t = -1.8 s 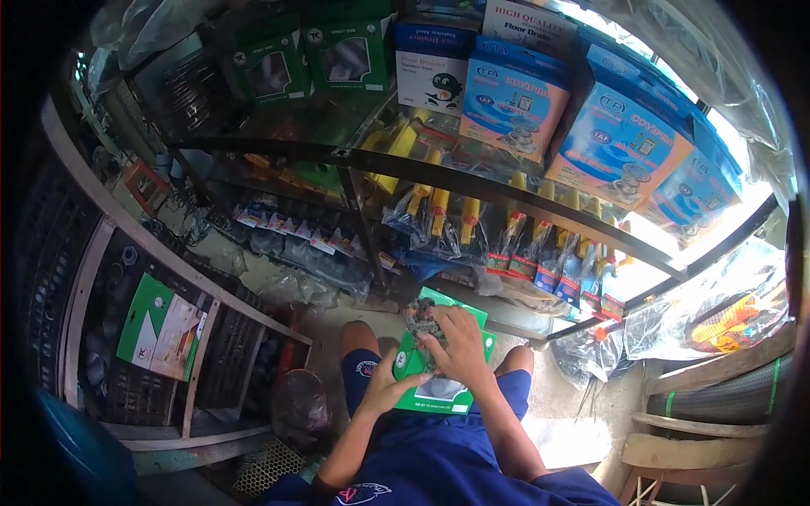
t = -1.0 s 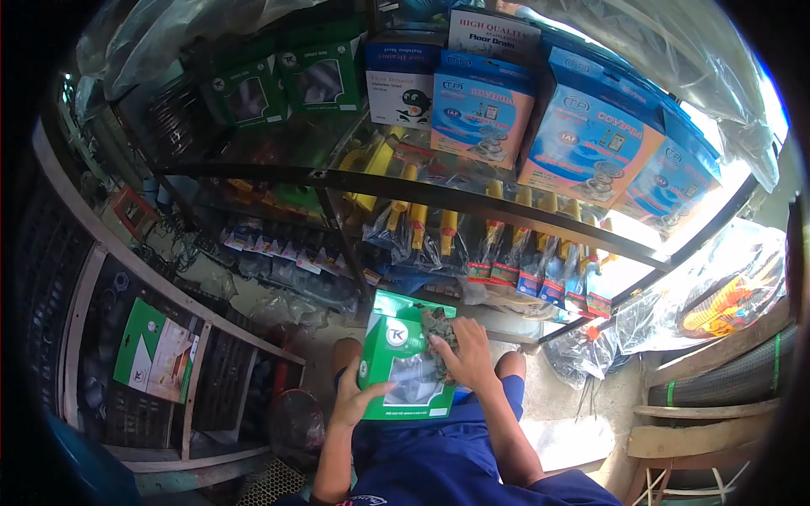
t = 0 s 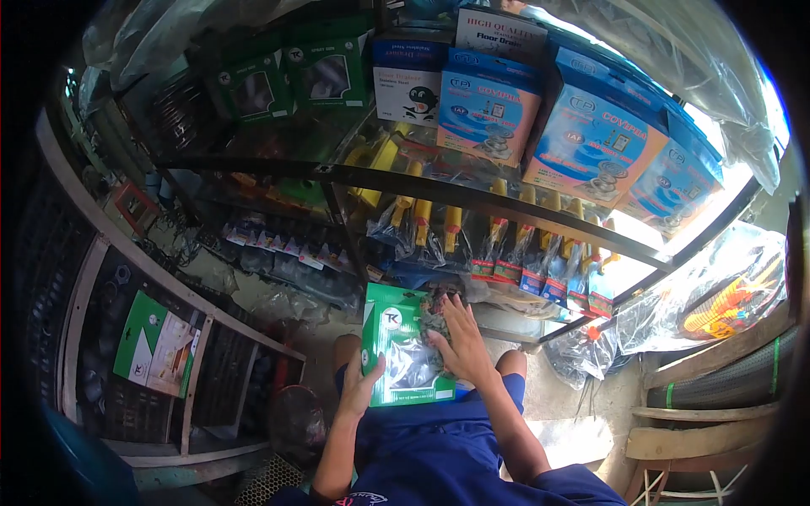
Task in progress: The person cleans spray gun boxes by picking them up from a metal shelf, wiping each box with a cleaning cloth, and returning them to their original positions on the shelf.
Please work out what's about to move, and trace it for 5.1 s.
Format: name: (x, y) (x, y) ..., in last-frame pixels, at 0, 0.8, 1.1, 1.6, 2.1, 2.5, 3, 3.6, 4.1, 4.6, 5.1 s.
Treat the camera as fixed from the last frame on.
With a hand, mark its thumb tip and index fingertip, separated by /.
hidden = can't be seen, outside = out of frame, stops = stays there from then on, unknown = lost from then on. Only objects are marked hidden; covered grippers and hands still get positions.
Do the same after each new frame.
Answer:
green spray gun box: (406, 347) (398, 344) (393, 344) (400, 335) (423, 361) (411, 366) (395, 345) (392, 340) (414, 354) (388, 338) (409, 335)
patterned gray cleaning cloth: (437, 312) (435, 317) (415, 348) (401, 341) (424, 311) (434, 332) (451, 326) (452, 335) (471, 335) (454, 347) (478, 323)
left hand: (384, 358)/(383, 350) (366, 355)/(368, 341) (366, 360)/(368, 352) (384, 352)/(377, 342) (409, 377)/(402, 365) (387, 383)/(385, 368) (368, 375)/(370, 356) (362, 372)/(364, 350) (385, 389)/(386, 360) (369, 355)/(370, 337) (357, 378)/(375, 350)
right hand: (434, 333)/(447, 302) (429, 339)/(439, 305) (411, 381)/(423, 343) (400, 373)/(405, 335) (416, 328)/(421, 306) (426, 334)/(441, 333) (453, 320)/(441, 314) (444, 331)/(437, 315) (455, 327)/(451, 314) (440, 352)/(451, 323) (470, 322)/(472, 304)

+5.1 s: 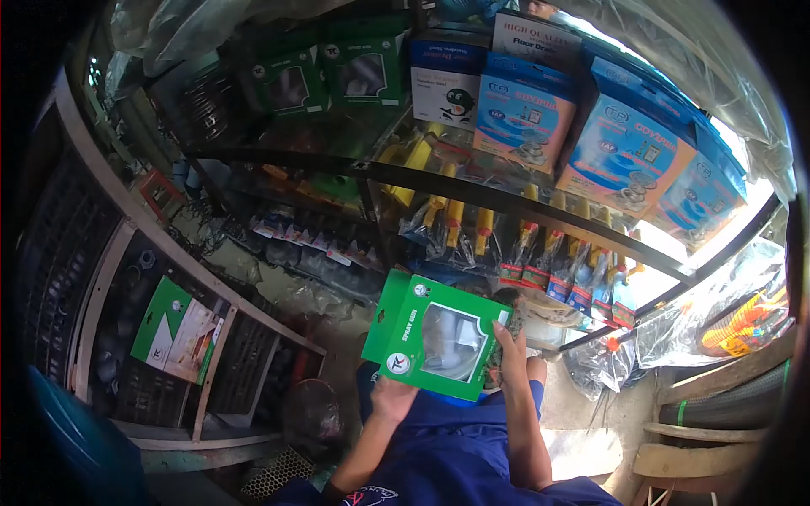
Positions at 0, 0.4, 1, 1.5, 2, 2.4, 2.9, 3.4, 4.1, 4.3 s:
green spray gun box: (437, 335) (423, 318) (430, 336) (449, 337) (457, 369) (454, 377) (458, 380) (478, 364) (442, 372) (466, 355)
patterned gray cleaning cloth: (505, 326) (488, 338) (502, 300) (430, 333) (442, 356) (450, 355) (431, 364) (434, 384) (384, 363) (409, 387)
left hand: (382, 375)/(401, 348) (387, 351)/(390, 333) (404, 373)/(399, 346) (416, 365)/(414, 341) (418, 362)/(420, 348) (424, 352)/(401, 324) (441, 356)/(437, 325) (437, 363)/(434, 343) (386, 333)/(402, 327) (417, 368)/(426, 359)
right hand: (498, 325)/(500, 308) (472, 347)/(477, 329) (486, 315)/(510, 281) (429, 356)/(433, 322) (481, 338)/(495, 310) (484, 363)/(483, 355) (486, 370)/(484, 362) (514, 359)/(512, 347) (472, 362)/(472, 352) (503, 340)/(498, 333)

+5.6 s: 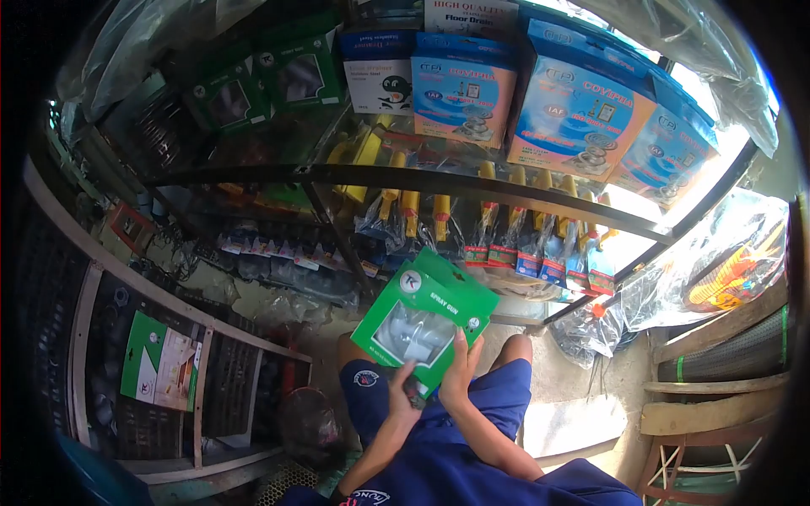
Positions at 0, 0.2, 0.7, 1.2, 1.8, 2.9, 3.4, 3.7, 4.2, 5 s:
green spray gun box: (424, 321) (421, 320) (420, 331) (438, 327) (470, 340) (443, 373) (465, 351) (465, 345) (446, 347) (440, 338)
patterned gray cleaning cloth: (415, 391) (409, 388) (354, 352) (403, 368) (422, 306) (431, 302) (412, 316) (437, 339) (414, 359) hidden
left hand: (409, 363)/(410, 352) (402, 361)/(405, 352) (342, 347)/(364, 329) (408, 377)/(408, 349) (445, 332)/(421, 285) (439, 302)/(429, 279) (421, 331)/(411, 308) (450, 373)/(439, 338) (451, 381)/(416, 307) (407, 371)/(407, 340)
right hand: (460, 333)/(463, 324) (454, 332)/(459, 321) (461, 336)/(458, 323) (462, 322)/(478, 303) (458, 329)/(452, 315) (441, 352)/(427, 343) (459, 349)/(449, 337) (460, 340)/(457, 324) (449, 343)/(489, 313) (458, 332)/(440, 325)

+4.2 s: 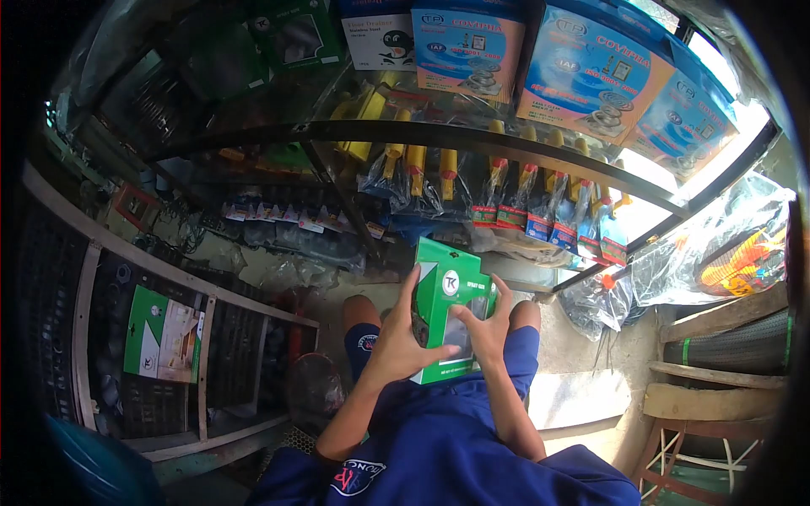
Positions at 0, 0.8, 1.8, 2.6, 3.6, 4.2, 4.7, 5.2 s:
green spray gun box: (451, 311) (445, 301) (412, 295) (457, 324) (419, 318) (381, 308) (431, 319) (407, 311)
patterned gray cleaning cloth: (416, 323) hidden (438, 295) (438, 310) (449, 316) (434, 325) (475, 329) (474, 353)
left hand: (455, 348)/(419, 268) (410, 335)/(411, 303) (390, 325)/(385, 295) (437, 350)/(420, 305) (413, 356)/(396, 308) (385, 356)/(354, 322) (411, 367)/(388, 318) (407, 351)/(380, 321)
right hand: (455, 307)/(497, 276) (464, 295)/(446, 288) (452, 321)/(445, 310) (404, 310)/(405, 290) (460, 280)/(460, 264) (437, 306)/(445, 281) (498, 274)/(475, 273) (484, 323)/(469, 317)

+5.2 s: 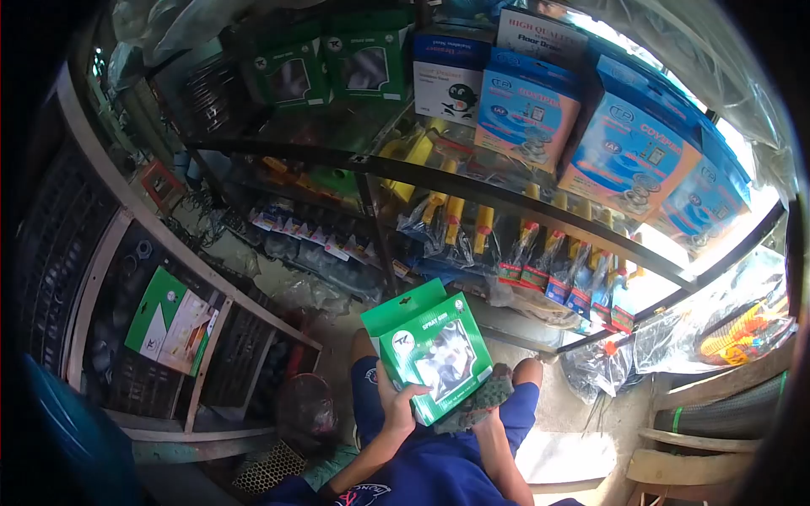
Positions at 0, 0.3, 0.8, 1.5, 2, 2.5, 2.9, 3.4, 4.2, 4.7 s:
green spray gun box: (429, 352) (432, 350) (438, 363) (443, 348) (442, 333) (461, 351) (470, 376) (415, 341) (147, 409) (161, 396)
patterned gray cleaning cloth: (478, 400) (529, 368) (464, 358) (491, 372) (478, 369) (525, 374) (546, 358) (481, 389) (478, 369) (469, 377)
left hand: (424, 388)/(401, 356) (425, 389)/(405, 348) (429, 403)/(413, 357) (420, 379)/(419, 338) (447, 377)/(418, 344) (423, 393)/(419, 335) (418, 402)/(439, 357) (376, 382)/(376, 333) (175, 422)/(159, 442) (194, 387)/(171, 417)
right hand: (493, 373)/(479, 366) (553, 350)/(538, 339) (469, 348)/(498, 320) (497, 353)/(486, 344) (485, 363)/(469, 358) (516, 361)/(516, 346) (522, 340)/(518, 327) (482, 370)/(476, 363) (483, 341)/(480, 343) (474, 349)/(474, 355)

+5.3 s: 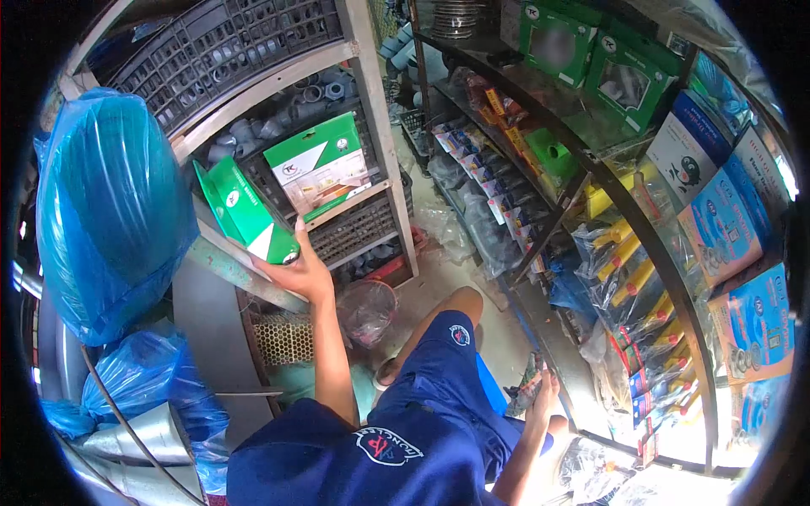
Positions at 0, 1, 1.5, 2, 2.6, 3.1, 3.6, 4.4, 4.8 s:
green spray gun box: (247, 213) (269, 123) stops
patterned gray cleaning cloth: (526, 387) (529, 396) (528, 396) (529, 411) (512, 425) (509, 426) stops
left hand: (300, 222)/(253, 234) (280, 155)/(275, 107) (293, 150)/(277, 102) (535, 99)/(527, 82) (558, 38)/(548, 24) (550, 37)/(539, 24) (533, 34)/(517, 23) (548, 34)/(527, 7) (633, 85)/(638, 50)
right hand: (548, 365)/(544, 367) (549, 381)/(545, 381) (549, 382)/(545, 383) (561, 407)/(550, 399) (538, 428)/(519, 411) (533, 427)/(510, 412) (533, 419)/(514, 403) (529, 416)/(510, 402) (531, 418)/(507, 407)

